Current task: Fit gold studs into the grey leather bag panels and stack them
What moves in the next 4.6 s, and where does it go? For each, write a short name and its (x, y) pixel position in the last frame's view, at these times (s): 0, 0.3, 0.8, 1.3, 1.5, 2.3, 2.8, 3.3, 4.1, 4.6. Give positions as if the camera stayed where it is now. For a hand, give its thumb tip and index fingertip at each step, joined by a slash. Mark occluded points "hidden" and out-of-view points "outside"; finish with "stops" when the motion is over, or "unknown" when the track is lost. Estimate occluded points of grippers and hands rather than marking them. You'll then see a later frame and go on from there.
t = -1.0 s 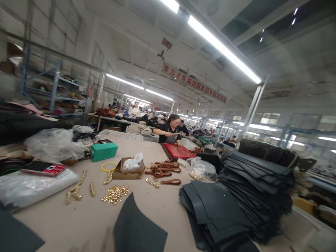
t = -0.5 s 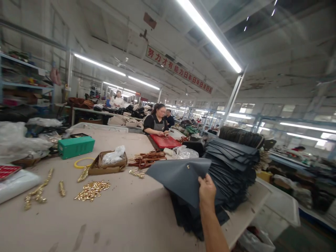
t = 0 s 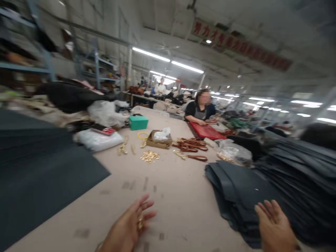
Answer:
grey leather panel: (47, 188) (47, 188) (47, 188) (47, 188) (47, 188) (47, 188) (74, 218) (98, 230) (95, 238) (98, 233)
small gold stud: hidden (134, 230) (121, 228) (117, 226) (120, 227) hidden hidden hidden hidden hidden
right hand: (250, 203)/(264, 201) (168, 224)/(168, 215) (126, 234)/(122, 229) (125, 236)/(119, 227) (124, 230)/(122, 223) unknown

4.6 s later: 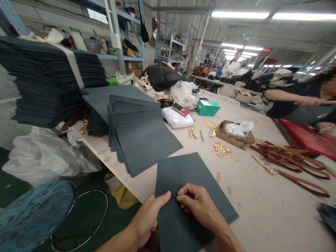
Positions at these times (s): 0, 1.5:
grey leather panel: (190, 197) (216, 193)
left hand: (171, 190)/(170, 204) (187, 208)/(197, 203)
right hand: (180, 197)/(180, 200) (222, 156)/(224, 157)

